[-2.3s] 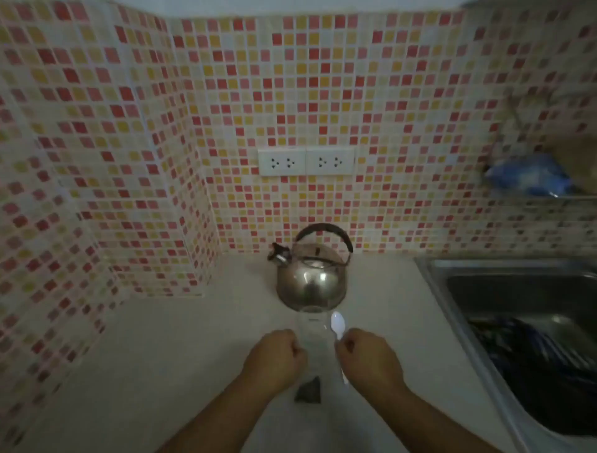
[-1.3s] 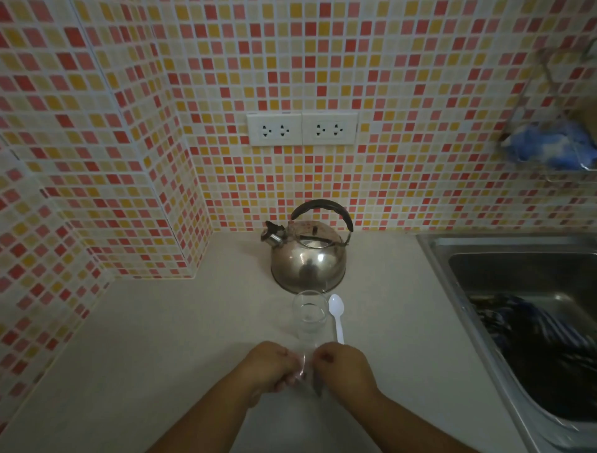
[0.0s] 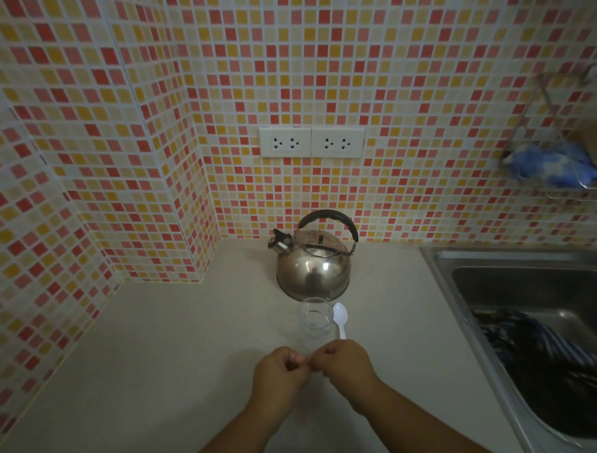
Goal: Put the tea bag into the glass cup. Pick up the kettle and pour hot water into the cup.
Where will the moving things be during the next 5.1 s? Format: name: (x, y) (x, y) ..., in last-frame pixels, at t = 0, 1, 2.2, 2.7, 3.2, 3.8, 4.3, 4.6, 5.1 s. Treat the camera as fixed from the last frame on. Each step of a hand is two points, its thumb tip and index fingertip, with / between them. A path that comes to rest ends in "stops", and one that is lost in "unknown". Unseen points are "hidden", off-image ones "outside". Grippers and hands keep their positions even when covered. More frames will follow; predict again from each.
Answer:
small clear plastic tea packet: (310, 366) (281, 355) (323, 311) (321, 308) (325, 292) (324, 342) (318, 376) stops
left hand: (309, 369)/(307, 370) (303, 370)/(301, 340) (309, 291)/(310, 287) (311, 303)/(320, 292) (326, 298)/(332, 286) (315, 322)/(316, 329) (306, 353)/(305, 355) (312, 356)/(299, 350) (268, 239)/(265, 238)
right hand: (311, 363)/(311, 368) (323, 332)/(332, 318) (315, 331)/(318, 308) (312, 333)/(318, 304) (328, 297)/(324, 287) (330, 322)/(332, 328) (327, 349)/(333, 357) (325, 354)/(338, 357) (344, 231)/(352, 222)

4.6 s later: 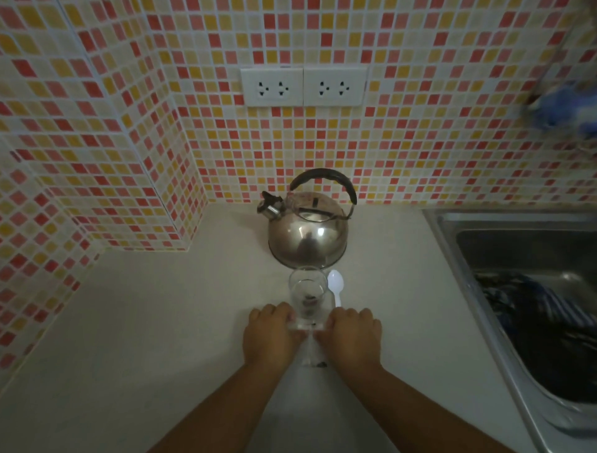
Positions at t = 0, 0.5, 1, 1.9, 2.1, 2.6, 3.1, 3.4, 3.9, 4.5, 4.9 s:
steel kettle with black handle: (308, 231) (308, 231) (307, 228) (393, 256) (402, 276) (407, 295) (411, 296) (415, 294) (415, 293) (418, 293) (413, 290)
left hand: (305, 326)/(291, 320) (254, 203)/(251, 201) (274, 211)/(274, 200) (309, 224)/(305, 206) (307, 246)/(307, 231) (311, 264)/(308, 248) (315, 265)/(312, 249) (319, 263)/(316, 247) (320, 261)/(316, 246) (321, 261)/(317, 244) (318, 255)/(314, 239)
right hand: (319, 323)/(333, 326) (341, 192)/(350, 182) (313, 182)/(303, 178) (364, 171)/(335, 168) (361, 191)/(331, 190) (358, 216)/(327, 213) (364, 216)/(332, 215) (367, 216)/(336, 213) (367, 213)/(338, 212) (369, 212)/(339, 213) (368, 209)/(340, 207)

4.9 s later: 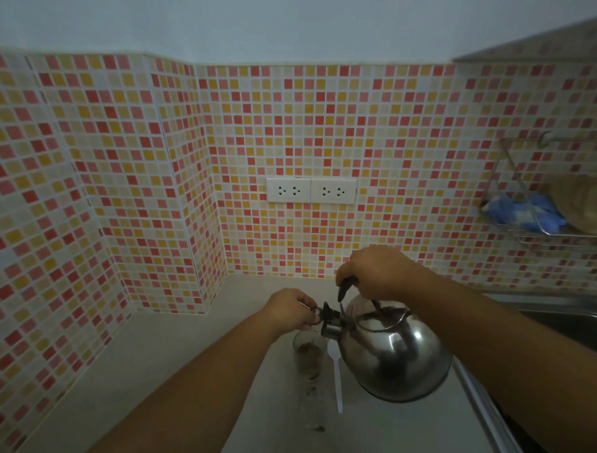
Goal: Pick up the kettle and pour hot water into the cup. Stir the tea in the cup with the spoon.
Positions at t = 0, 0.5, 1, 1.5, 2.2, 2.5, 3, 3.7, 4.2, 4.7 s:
steel kettle with black handle: (394, 349) (360, 276) (325, 289) (314, 299) stops
white plastic spoon: (337, 374) (337, 374) (337, 374) (337, 374) (337, 374) (337, 374) (336, 368) (320, 338) stops
left hand: (317, 316)/(315, 304) (310, 246)/(310, 233) (298, 260)/(291, 253) (289, 271)/(280, 266) (289, 274)/(278, 270) (290, 274)/(277, 262) (303, 321)/(290, 304) (315, 361)/(305, 330) (311, 364)/(305, 330) (310, 364)/(302, 329)
right hand: (355, 280)/(334, 278) (356, 215)/(344, 202) (325, 246)/(317, 240) (315, 258)/(308, 250) (313, 259)/(306, 251) (331, 278)/(330, 282) (340, 360)/(345, 365) (324, 334)/(322, 336) (314, 327)/(315, 331) (314, 324)/(320, 330)

